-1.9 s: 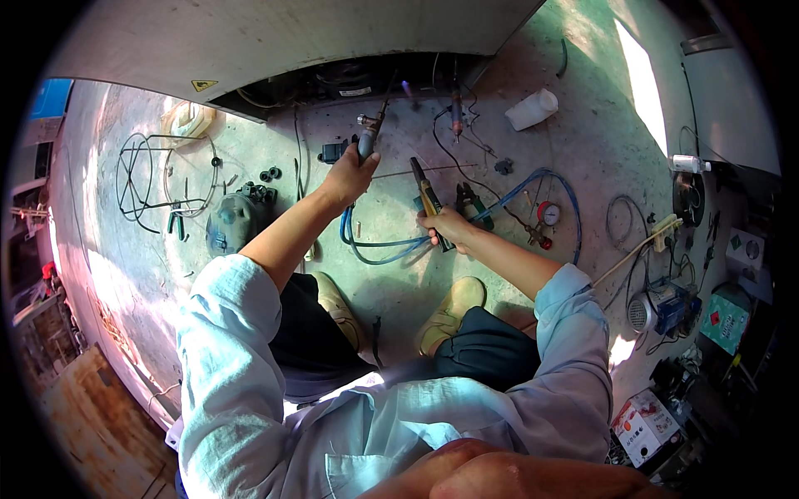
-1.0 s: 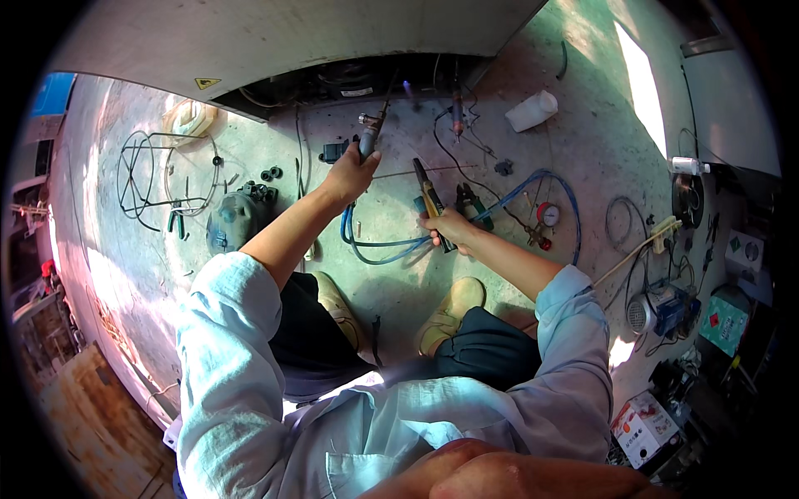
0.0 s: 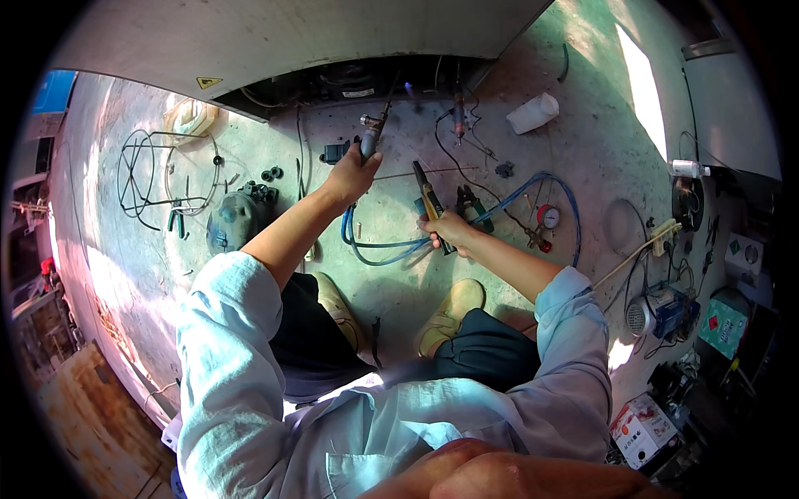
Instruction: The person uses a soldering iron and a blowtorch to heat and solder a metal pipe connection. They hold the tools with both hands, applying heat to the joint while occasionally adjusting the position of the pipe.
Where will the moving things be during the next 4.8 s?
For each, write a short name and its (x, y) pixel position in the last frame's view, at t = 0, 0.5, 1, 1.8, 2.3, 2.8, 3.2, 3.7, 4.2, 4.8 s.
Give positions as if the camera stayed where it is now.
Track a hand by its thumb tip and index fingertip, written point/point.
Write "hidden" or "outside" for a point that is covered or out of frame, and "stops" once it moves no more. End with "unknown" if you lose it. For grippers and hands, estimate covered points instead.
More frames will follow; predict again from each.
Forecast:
yellow and black pliers: (431, 203) (430, 203) (432, 202) (432, 202) (430, 203) (430, 203) (430, 203) (431, 203) (421, 175) (425, 131)
right hand: (420, 225)/(422, 225) (419, 226)/(422, 226) (421, 219)/(425, 228) (421, 217)/(425, 228) (419, 224)/(421, 225) (420, 225)/(422, 227) (420, 225)/(422, 227) (420, 225)/(422, 227) (406, 182)/(404, 196) (416, 147)/(415, 149)

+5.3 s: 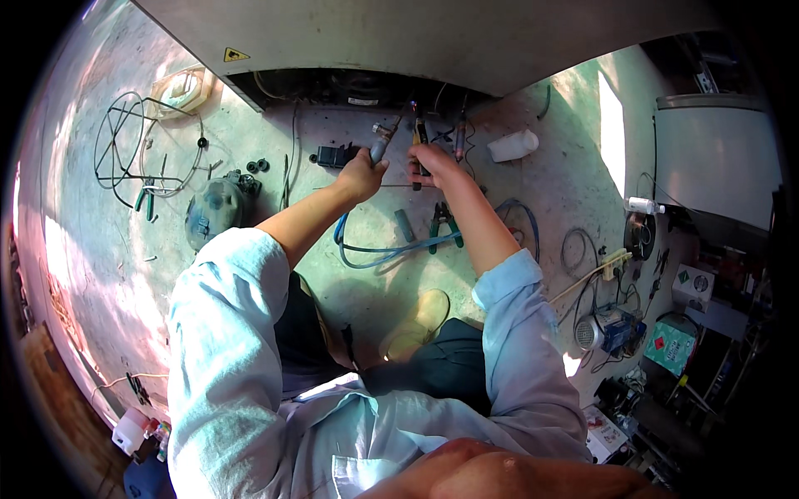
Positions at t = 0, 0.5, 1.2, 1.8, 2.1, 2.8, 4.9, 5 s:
yellow and black pliers: (418, 142) (421, 141) (419, 143) (419, 142) (421, 141) (421, 140) (397, 220) (396, 220)
right hand: (408, 152)/(409, 156) (408, 154)/(410, 158) (410, 154)/(411, 162) (406, 150)/(408, 158) (408, 152)/(413, 162) (413, 155)/(422, 162) (410, 231)/(407, 224) (409, 231)/(406, 224)

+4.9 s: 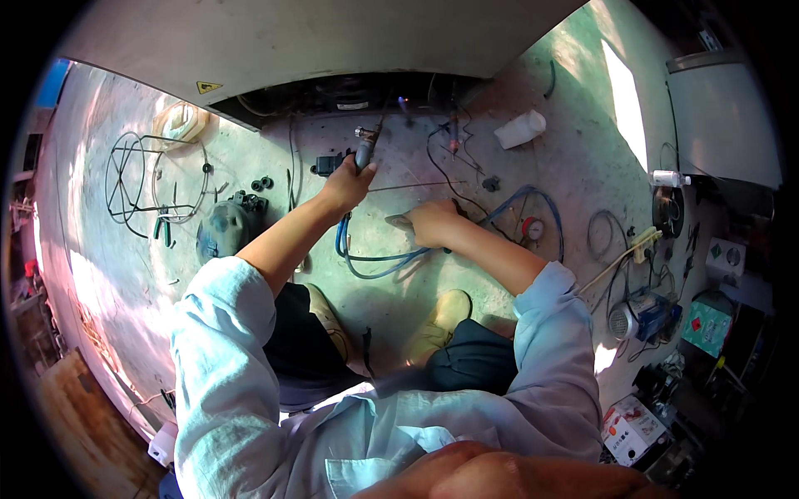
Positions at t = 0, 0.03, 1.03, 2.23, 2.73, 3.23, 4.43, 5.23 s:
right hand: (420, 232)/(417, 225) (419, 232)/(416, 226) (411, 224)/(407, 226) (416, 223)/(408, 225) (416, 223)/(409, 224) (413, 223)/(411, 222) (413, 223)/(411, 222) (407, 223)/(412, 221)

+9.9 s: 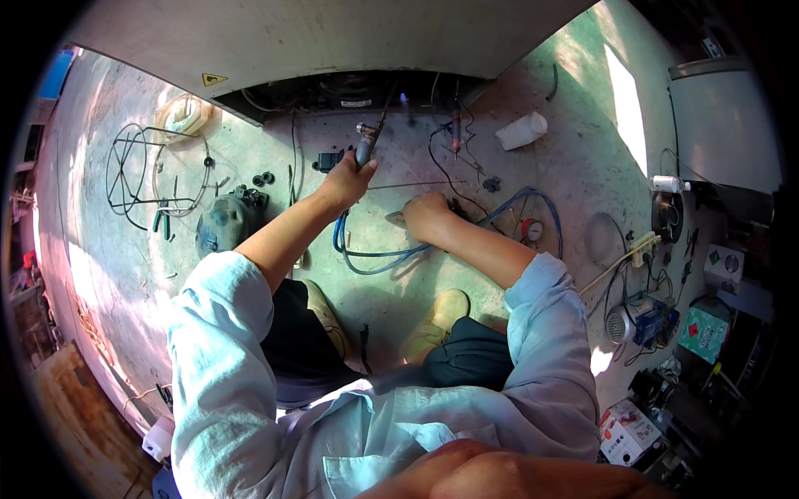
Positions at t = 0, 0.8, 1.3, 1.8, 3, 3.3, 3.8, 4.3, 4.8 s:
yellow and black pliers: (398, 218) (398, 218) (398, 218) (398, 219) (422, 146) (421, 139) stops
right hand: (414, 224)/(414, 220) (414, 220)/(414, 219) (415, 221)/(416, 218) (407, 221)/(416, 220) (412, 165)/(409, 172) (410, 150)/(412, 157) (406, 144)/(413, 155) stops

